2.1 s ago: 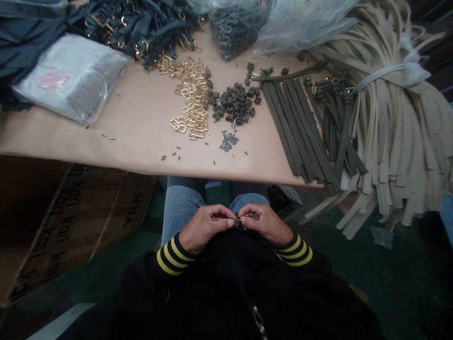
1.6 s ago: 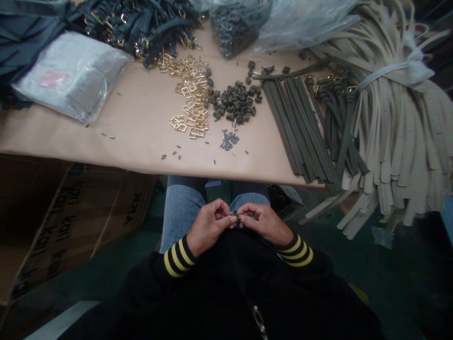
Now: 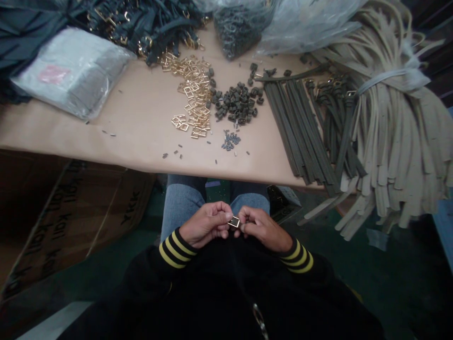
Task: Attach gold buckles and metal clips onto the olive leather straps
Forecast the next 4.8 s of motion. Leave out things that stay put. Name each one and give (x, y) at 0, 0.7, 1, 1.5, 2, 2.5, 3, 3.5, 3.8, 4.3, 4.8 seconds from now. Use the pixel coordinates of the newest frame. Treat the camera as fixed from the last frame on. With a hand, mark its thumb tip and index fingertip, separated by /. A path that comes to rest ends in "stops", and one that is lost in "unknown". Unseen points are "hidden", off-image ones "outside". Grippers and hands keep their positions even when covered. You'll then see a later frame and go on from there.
olive leather strap with gold buckle: (239, 224) (236, 225) (233, 220) (222, 207) (239, 206) (231, 204) (246, 206) (245, 207) (245, 206) (231, 210) (229, 210)
small olive keeper loop: hidden hidden hidden hidden (238, 118) (234, 198) (227, 254) (223, 248) (230, 227) (233, 211) (227, 210)
left hand: (237, 216)/(230, 215) (236, 221)/(228, 222) (232, 214)/(227, 222) (214, 201)/(211, 210) (216, 201)/(212, 208) (220, 202)/(217, 209) (220, 204)/(216, 211) (220, 204)/(216, 211) (221, 204)/(217, 211) (222, 206)/(220, 212) (224, 206)/(221, 213)
right hand: (242, 228)/(243, 226) (238, 226)/(240, 226) (239, 222)/(235, 222) (223, 207)/(218, 194) (239, 119)/(235, 119) (235, 202)/(232, 202) (229, 263)/(224, 259) (228, 254)/(225, 251) (233, 232)/(223, 229) (235, 211)/(232, 211) (229, 213)/(226, 210)

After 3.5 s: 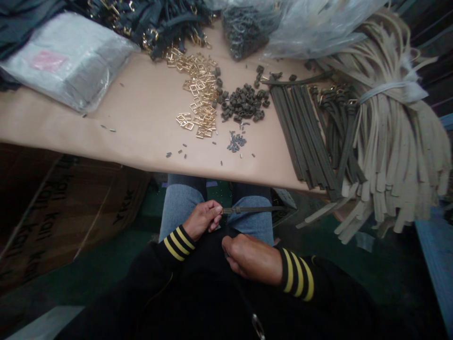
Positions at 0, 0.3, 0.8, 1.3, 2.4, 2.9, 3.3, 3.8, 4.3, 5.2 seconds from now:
olive leather strap with gold buckle: (249, 210) (249, 209) (235, 213) (233, 213) (235, 210) (235, 218) (235, 216) (235, 221) (234, 218) (233, 224)
small olive keeper loop: (226, 252) (235, 231) (237, 214) (230, 212) (228, 212) (232, 216) (234, 215) (235, 221) hidden hidden
left hand: (224, 207)/(219, 213) (225, 206)/(220, 214) (227, 208)/(223, 215) (228, 208)/(224, 215) (229, 210)/(228, 215) (233, 215)/(231, 219) (232, 215)/(232, 214) (233, 220)/(232, 221) (233, 214)/(232, 216) (232, 231)/(240, 227)
right hand: (232, 258)/(228, 254) (238, 236)/(228, 233) (239, 214)/(236, 213) (233, 215)/(230, 213) (243, 199)/(239, 200) (240, 222)/(243, 228) (240, 219)/(244, 225) (235, 226)/(239, 227) (235, 220)/(242, 228) (241, 228)/(242, 234)

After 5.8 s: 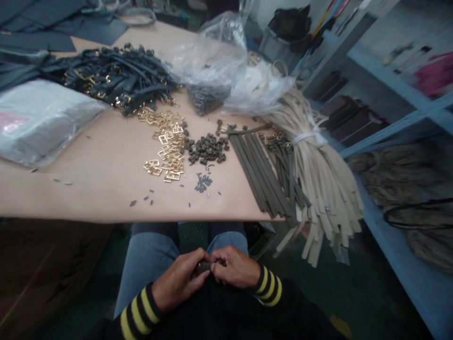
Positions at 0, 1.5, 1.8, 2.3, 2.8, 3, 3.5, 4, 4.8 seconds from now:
olive leather strap with gold buckle: (205, 267) hidden (303, 175) stops
olive leather strap: hidden (276, 165) (213, 227) (209, 261) (210, 252) (210, 257) (208, 246) (210, 248) (222, 225)
small gold buckle pin: hidden (194, 184) (190, 207) (205, 256) (209, 251) (208, 257) (211, 252) (209, 247) hidden
left hand: (207, 272)/(212, 268) (194, 189)/(195, 185) (203, 212)/(203, 223) (209, 243)/(203, 257) (206, 258)/(210, 254) (205, 258)/(208, 262) (200, 243)/(201, 240) (206, 248)/(208, 252) (193, 159)/(195, 159)
right hand: (215, 269)/(214, 275) (270, 142)/(267, 144) (217, 231)/(221, 234) (209, 267)/(211, 263) (208, 258)/(211, 254) (207, 258)/(209, 254) (211, 255)/(212, 253) (207, 249)/(210, 255) (216, 227)/(219, 244)

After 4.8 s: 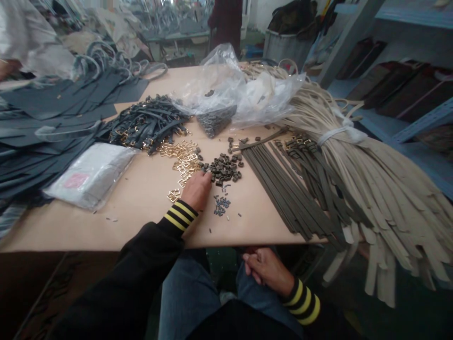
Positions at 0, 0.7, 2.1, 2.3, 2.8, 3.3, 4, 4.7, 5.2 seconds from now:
olive leather strap: (248, 251) (238, 276) (238, 286) (236, 291) (243, 260) (247, 259) (249, 272) (252, 293) (250, 296)
small olive keeper loop: (208, 173) (222, 275) (234, 286) hidden hidden hidden (255, 278) hidden hidden
gold rectangular buckle: hidden hidden hidden hidden hidden (193, 197) (239, 287) (240, 288) (243, 292)
left hand: (209, 184)/(211, 183) (223, 283)/(221, 273) (235, 279)/(232, 287) (239, 282)/(235, 294) (200, 223)/(206, 215) (194, 200)/(196, 203) (245, 287)/(240, 288) (239, 284)/(237, 287) (243, 287)/(247, 291)
right hand: (241, 254)/(248, 274) (246, 285)/(247, 292) (237, 290)/(236, 285) (234, 292)/(237, 302) (243, 263)/(249, 278) (246, 262)/(250, 277) (243, 282)/(254, 296) (256, 298)/(259, 303) (255, 299)/(257, 305)

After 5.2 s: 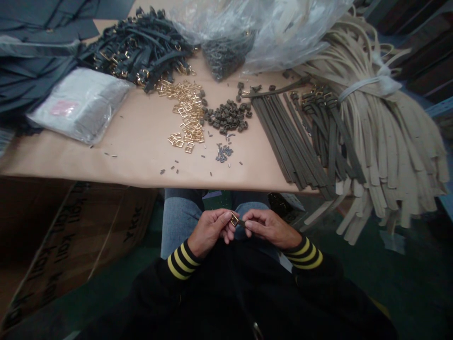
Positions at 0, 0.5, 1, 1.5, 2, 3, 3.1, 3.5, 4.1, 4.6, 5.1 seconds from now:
olive leather strap: (241, 222) (238, 220) (233, 218) (230, 216) (228, 213) (240, 218) (239, 226) (234, 235) (235, 234) (237, 227) (238, 227)
gold rectangular buckle: (235, 219) (236, 219) (235, 219) (236, 219) (238, 219) (245, 220) (243, 225) (235, 235) (235, 233) (233, 228) (233, 228)
left hand: (236, 214)/(238, 220) (239, 214)/(231, 215) (237, 213)/(232, 220) (235, 212)/(232, 223) (235, 212)/(230, 218) (236, 219)/(244, 218) (238, 225)/(242, 225) (235, 235)/(233, 236) (234, 231)/(230, 231) (232, 225)/(229, 228) (232, 224)/(230, 226)
right hand: (245, 223)/(245, 229) (237, 220)/(238, 222) (235, 221)/(238, 220) (236, 221)/(240, 220) (238, 222)/(239, 220) (241, 221)/(241, 219) (241, 226)/(240, 224) (234, 235)/(232, 232) (236, 231)/(232, 230) (234, 228)/(235, 223) (234, 229)/(236, 231)

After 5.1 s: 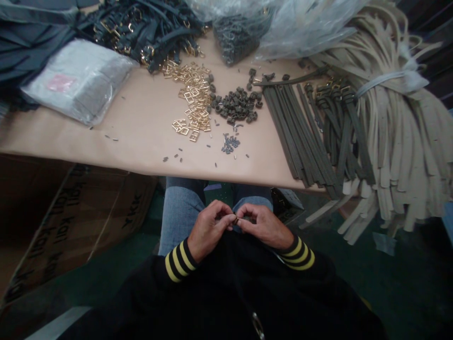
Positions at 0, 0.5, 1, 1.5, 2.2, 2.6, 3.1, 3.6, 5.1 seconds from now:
olive leather strap: (241, 220) (240, 222) (239, 222) (237, 222) (235, 204) (238, 204) (235, 203) (237, 214) (232, 214)
gold rectangular buckle: (236, 220) (237, 223) (233, 220) (225, 217) (219, 208) (218, 208) (220, 207) (226, 213) (227, 213)
small olive keeper loop: hidden hidden hidden hidden hidden (226, 118) (237, 182) (241, 214) (230, 214)
left hand: (235, 216)/(232, 218) (240, 223)/(234, 217) (235, 217)/(228, 214) (237, 219)/(228, 215) (224, 205)/(222, 211) (219, 204)/(219, 210) (222, 204)/(221, 210) (230, 212)/(227, 216) (228, 211)/(231, 218)
right hand: (237, 222)/(238, 224) (240, 226)/(242, 227) (241, 225)/(243, 226) (238, 222)/(239, 224) (232, 174)/(227, 175) (227, 120)/(225, 123) (241, 182)/(235, 185) (241, 214)/(237, 215) (235, 214)/(236, 216)

